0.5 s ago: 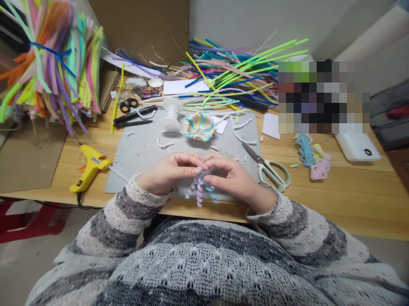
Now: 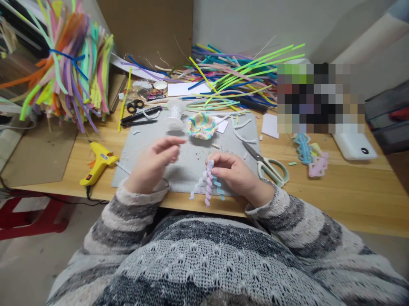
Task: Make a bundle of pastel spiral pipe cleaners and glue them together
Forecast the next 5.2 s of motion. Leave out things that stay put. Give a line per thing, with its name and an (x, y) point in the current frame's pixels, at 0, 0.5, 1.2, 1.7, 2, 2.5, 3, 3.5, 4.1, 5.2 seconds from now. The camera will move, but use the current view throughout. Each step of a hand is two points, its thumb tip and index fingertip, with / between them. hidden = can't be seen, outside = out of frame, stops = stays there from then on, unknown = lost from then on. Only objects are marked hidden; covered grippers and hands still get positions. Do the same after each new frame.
bundle of pastel spiral pipe cleaners: (208, 180) (218, 175) (220, 172) (216, 180) stops
yellow hot glue gun: (100, 160) (99, 158) (139, 167) (171, 185) (168, 185) (170, 187) stops
left hand: (177, 149)/(181, 143) (114, 168)/(98, 162) (143, 180)/(151, 172) (171, 193)/(180, 189) (168, 192)/(178, 187) (170, 194)/(180, 189) (169, 196)/(179, 189) (179, 196)/(185, 195) (173, 197)/(183, 192) (179, 196)/(188, 195)
right hand: (209, 172)/(209, 169) (219, 165)/(216, 163) (219, 161)/(216, 158) (215, 167)/(213, 165) (215, 168)/(213, 166) (215, 168)/(213, 166) (215, 169)/(213, 166) (217, 167)/(215, 164) (215, 168)/(213, 165) (217, 166)/(214, 164)

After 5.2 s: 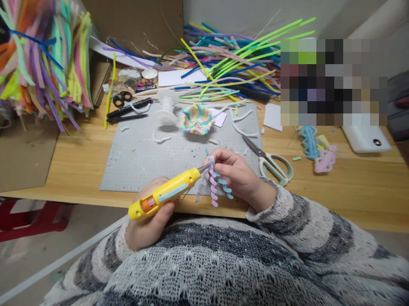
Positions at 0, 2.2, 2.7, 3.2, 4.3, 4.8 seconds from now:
bundle of pastel spiral pipe cleaners: (213, 181) (215, 181) (233, 162) (241, 141) (236, 144) (214, 174)
yellow hot glue gun: (164, 194) (162, 194) hidden hidden (95, 157) (95, 157)
light blue spiral pipe cleaner: hidden hidden (210, 163) (210, 163) (211, 168) (189, 193)
right hand: (213, 167)/(211, 165) (214, 166)/(211, 165) (234, 142)/(227, 146) (247, 122)/(241, 130) (241, 124)/(236, 129) (214, 158)/(212, 156)

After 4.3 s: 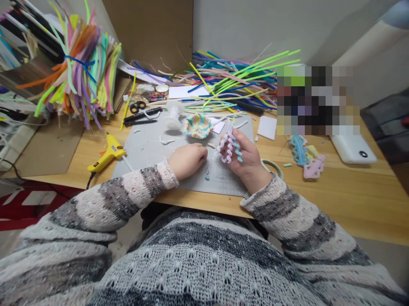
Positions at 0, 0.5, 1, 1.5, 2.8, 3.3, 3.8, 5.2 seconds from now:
bundle of pastel spiral pipe cleaners: (229, 146) (208, 169) (203, 175) (203, 171) (203, 174) stops
light blue spiral pipe cleaner: (208, 167) (184, 178) (193, 175) (191, 173) (196, 174) stops
left hand: (202, 158)/(202, 162) (181, 170)/(185, 170) (187, 175)/(192, 173) (188, 173)/(195, 168) (193, 175)/(196, 173) (194, 176)/(198, 173) stops
right hand: (232, 130)/(230, 134) (208, 155)/(207, 155) (203, 162)/(203, 162) (205, 160)/(206, 161) (202, 163)/(203, 164) stops

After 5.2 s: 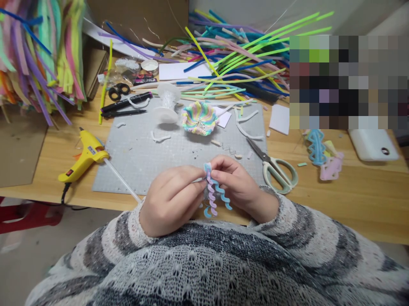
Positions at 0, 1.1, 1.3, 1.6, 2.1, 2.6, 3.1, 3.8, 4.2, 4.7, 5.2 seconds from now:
bundle of pastel spiral pipe cleaners: (212, 190) (218, 199) (215, 200) (214, 201) (201, 167) (196, 164) (197, 165) (197, 165) (195, 167) (201, 173) (188, 199)
light blue spiral pipe cleaner: (206, 193) (217, 208) (215, 208) (212, 209) hidden hidden hidden hidden hidden hidden hidden
left hand: (200, 190)/(208, 186) (218, 189)/(217, 180) (217, 189)/(216, 181) (217, 190)/(215, 182) (196, 160)/(190, 158) (196, 156)/(187, 157) (195, 157)/(187, 158) (195, 159)/(186, 160) (196, 160)/(188, 160) (197, 165)/(190, 162) (180, 194)/(168, 188)
right hand: (209, 174)/(211, 172) (214, 184)/(209, 179) (213, 187)/(216, 181) (212, 188)/(217, 179) (217, 165)/(217, 160) (202, 170)/(200, 166) (205, 171)/(203, 171) (206, 171)/(205, 171) (204, 174)/(201, 173) (227, 158)/(225, 155) (233, 152)/(231, 149)

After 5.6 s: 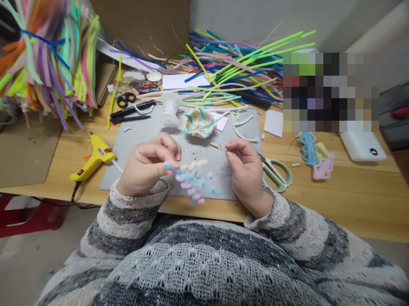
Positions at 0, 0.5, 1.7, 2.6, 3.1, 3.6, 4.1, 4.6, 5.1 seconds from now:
bundle of pastel spiral pipe cleaners: (189, 179) (191, 163) (192, 164) (190, 167) (190, 167) (190, 167) (192, 175) (202, 188) (209, 186)
left hand: (181, 172)/(174, 171) (189, 158)/(189, 154) (190, 162)/(193, 154) (180, 163)/(183, 154) (97, 162)/(100, 166) (178, 173)/(173, 164) (192, 167)/(189, 164) (212, 177)/(211, 173) (214, 172)/(213, 158)
right hand: (229, 152)/(227, 149) (229, 150)/(227, 147) (223, 152)/(222, 148) (218, 161)/(214, 153) (223, 147)/(220, 143) (217, 149)/(218, 144) (218, 158)/(214, 155) (207, 180)/(201, 174) (211, 175)/(206, 170)

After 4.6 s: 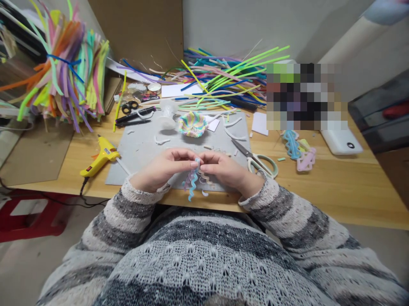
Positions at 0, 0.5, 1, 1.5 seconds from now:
bundle of pastel spiral pipe cleaners: (195, 178) (200, 176) (209, 175) (209, 171)
yellow hot glue gun: (104, 155) (104, 155) (103, 155) (86, 148)
left hand: (201, 166)/(201, 163) (203, 162)/(203, 151) (106, 166)/(94, 161) (96, 157)/(94, 152)
right hand: (198, 170)/(194, 166) (201, 165)/(197, 162) (214, 163)/(209, 163) (214, 159)/(208, 160)

